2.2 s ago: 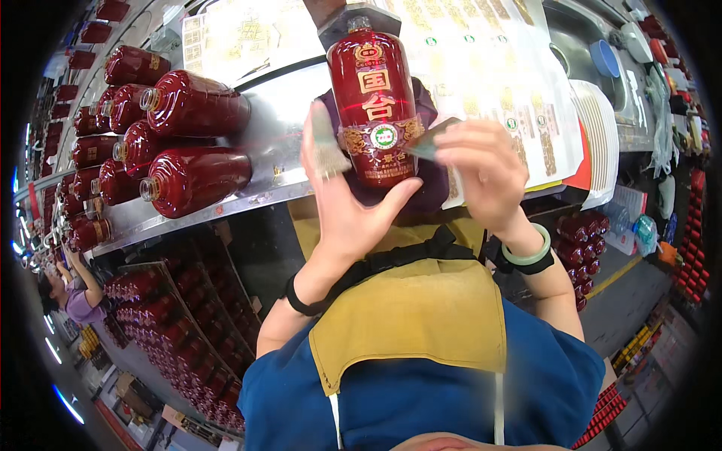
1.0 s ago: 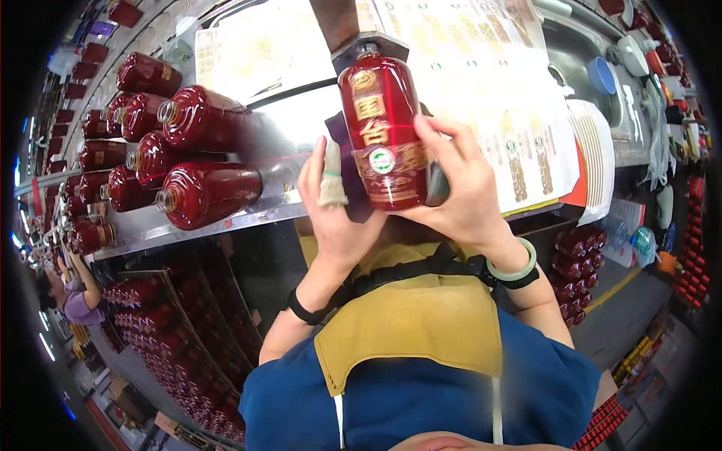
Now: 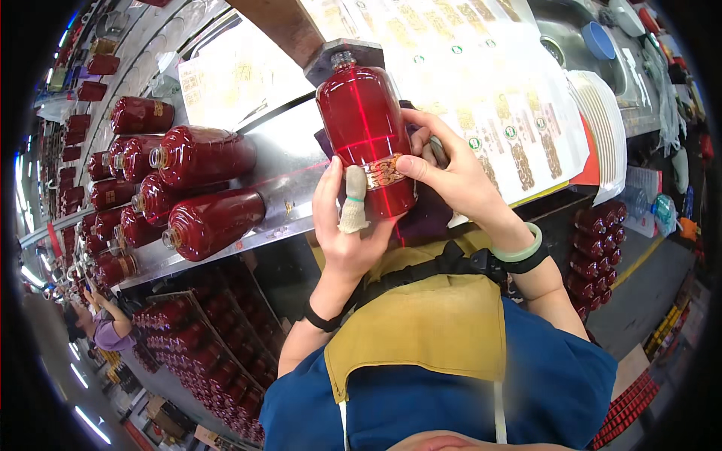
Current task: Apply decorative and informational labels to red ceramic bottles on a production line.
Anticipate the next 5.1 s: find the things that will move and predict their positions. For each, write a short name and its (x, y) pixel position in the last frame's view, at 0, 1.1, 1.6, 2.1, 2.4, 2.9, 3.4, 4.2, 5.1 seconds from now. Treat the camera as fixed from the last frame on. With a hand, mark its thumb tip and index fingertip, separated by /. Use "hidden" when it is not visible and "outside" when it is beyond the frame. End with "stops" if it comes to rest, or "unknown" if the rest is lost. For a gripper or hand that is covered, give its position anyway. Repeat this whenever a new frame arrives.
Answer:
dark green flat scraper: (435, 152) (436, 161) (453, 146) (443, 148) (442, 149) (441, 153) (437, 153) (417, 164) (358, 164)
left hand: (388, 202)/(352, 168) (399, 195)/(343, 134) (358, 169)/(330, 129) (358, 167)/(329, 129) (370, 169)/(337, 129) (397, 167)/(335, 129) (385, 168)/(331, 128) (410, 223)/(360, 161) (401, 197)/(334, 158)
right hand: (395, 166)/(399, 117) (450, 136)/(445, 117) (463, 136)/(455, 113) (453, 138)/(445, 114) (453, 140)/(445, 114) (450, 143)/(442, 119) (449, 149)/(448, 120) (433, 211)/(415, 201) (397, 187)/(369, 187)

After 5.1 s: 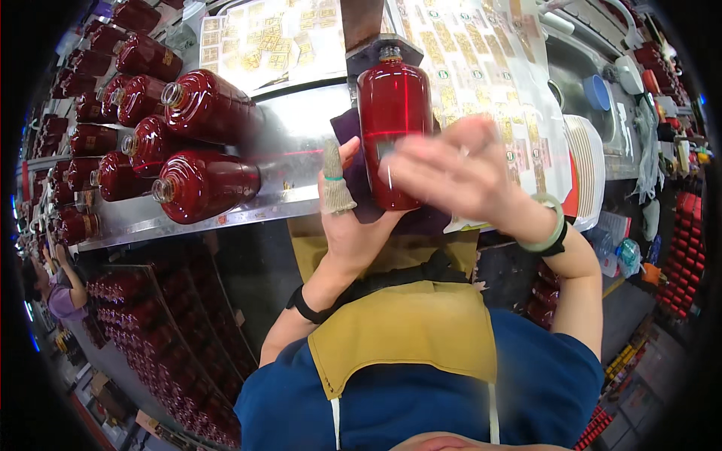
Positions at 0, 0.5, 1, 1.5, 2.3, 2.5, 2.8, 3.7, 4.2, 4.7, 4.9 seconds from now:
dark green flat scraper: (386, 152) (393, 119) (392, 210) (479, 100) (401, 165) (393, 201) (409, 170) (399, 151) (387, 217) (470, 92) (477, 97)
left hand: (409, 196)/(357, 143) (392, 197)/(355, 148) (393, 198)/(338, 139) (387, 197)/(384, 168) (390, 195)/(357, 140) (385, 198)/(357, 145) (386, 199)/(359, 144) (396, 193)/(346, 134) (398, 198)/(357, 137) (403, 191)/(415, 177) (390, 196)/(397, 173)
right hand: (417, 183)/(396, 175) (418, 148)/(410, 129) (414, 199)/(404, 198) (474, 107)/(488, 91) (418, 172)/(416, 162) (423, 203)/(414, 210) (431, 199)/(424, 194) (421, 158)/(417, 151) (416, 216)/(407, 213) (468, 96)/(479, 82) (473, 107)/(485, 92)

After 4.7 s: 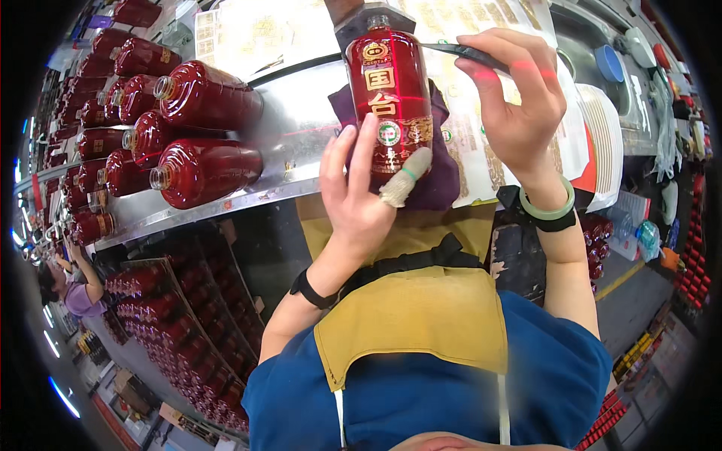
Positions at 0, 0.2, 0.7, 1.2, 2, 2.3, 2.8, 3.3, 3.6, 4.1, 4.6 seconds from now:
dark green flat scraper: (463, 53) (470, 58) (399, 90) (424, 96) (454, 104) (448, 124) (469, 122) (435, 144) (515, 110) (563, 88) (591, 77)
left hand: (406, 165)/(416, 149) (394, 171)/(396, 146) (400, 168)/(363, 117) (400, 172)/(357, 115) (385, 169)/(362, 124) (384, 171)/(355, 124) (412, 178)/(404, 116) (399, 169)/(353, 100) (388, 170)/(348, 109) (398, 164)/(351, 90) (396, 172)/(353, 96)
right hand: (462, 59)/(469, 41) (468, 69)/(477, 51) (428, 120)/(416, 101) (404, 178)/(395, 171) (455, 98)/(461, 82) (455, 108)/(460, 96) (482, 108)/(478, 96) (440, 127)/(440, 110) (524, 96)/(520, 86) (593, 77)/(589, 71) (581, 56)/(573, 52)

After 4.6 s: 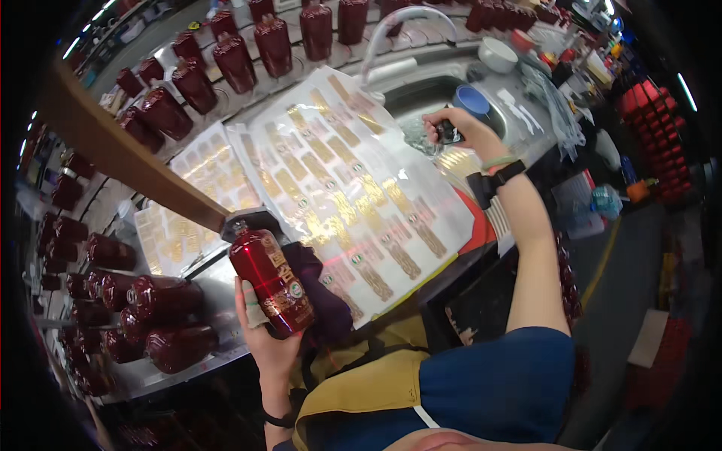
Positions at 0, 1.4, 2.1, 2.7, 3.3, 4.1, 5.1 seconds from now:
dark green flat scraper: (448, 132) hidden (439, 224) (393, 261) (356, 306) (343, 305) (343, 306)
thin gold decal strip: hidden (495, 159) (408, 224) (353, 263) (316, 308) (305, 321) (306, 322)
left hand: (304, 316)/(246, 280) (301, 316)/(241, 281) (316, 318)/(254, 280) (309, 315)/(263, 287) (302, 317)/(261, 296) (292, 326)/(260, 299) (293, 326)/(259, 300)
right hand: (430, 121)/(423, 121) (483, 142)/(486, 142) (411, 225)/(414, 224) (362, 264)/(363, 260) (328, 312)/(327, 308) (316, 315)/(323, 311) (316, 316)/(323, 312)

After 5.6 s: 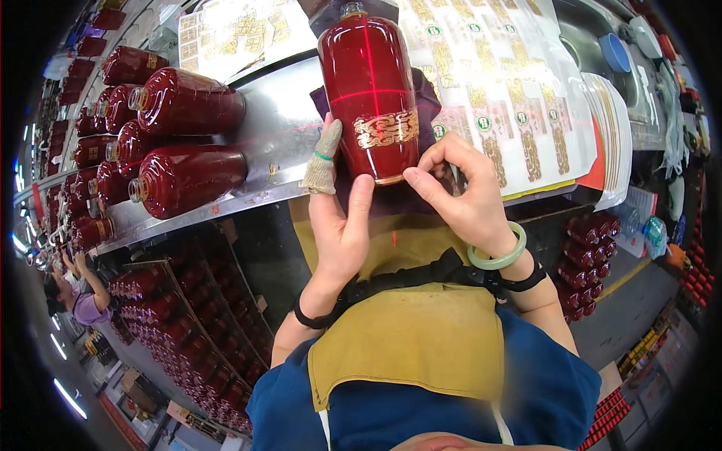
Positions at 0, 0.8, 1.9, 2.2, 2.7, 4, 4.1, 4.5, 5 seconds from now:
dark green flat scraper: (453, 177) (452, 177) (471, 174) (474, 174) (483, 173) (474, 173) stops
thin gold decal strip: (389, 180) (395, 179) (409, 174) (397, 179) (405, 177) (415, 173) (413, 173) (404, 177) (398, 178)
left hand: (367, 179)/(334, 128) (373, 185)/(376, 172) (381, 179)/(385, 177) (366, 173)/(355, 166) (363, 180)/(361, 166) (386, 180)/(391, 171) (387, 176)/(388, 167) (369, 177)/(370, 169) (368, 173)/(358, 160)
right hand: (410, 175)/(424, 175) (408, 177)/(424, 176) (429, 174)/(441, 171) (431, 174)/(443, 170) (437, 174)/(451, 169) (430, 174)/(444, 169) stops

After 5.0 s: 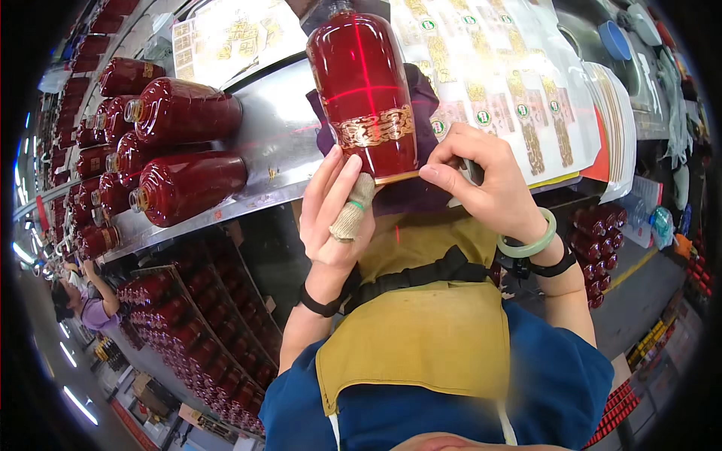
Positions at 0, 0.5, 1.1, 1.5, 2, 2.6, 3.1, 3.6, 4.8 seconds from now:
dark green flat scraper: (472, 171) (471, 166) (476, 169) (471, 164) (480, 173) (513, 179) (509, 175) (510, 184) (495, 189)
thin gold decal strip: (397, 177) (409, 171) (400, 175) (413, 168) (400, 176) (419, 178) (418, 176) (414, 179) (411, 179)
left hand: (367, 172)/(355, 160) (372, 179)/(369, 172) (366, 177)/(361, 166) (386, 174)/(390, 164) (374, 173)/(357, 155) (365, 180)/(358, 173) (362, 179)/(361, 169) (367, 176)/(341, 156) (366, 172)/(354, 158)
right hand: (425, 174)/(438, 167) (424, 167)/(436, 164) (427, 170)/(440, 167) (425, 166)/(436, 161) (428, 176)/(441, 173) (463, 181)/(475, 181) (463, 174)/(474, 172) (463, 184)/(474, 182) (446, 189)/(457, 184)

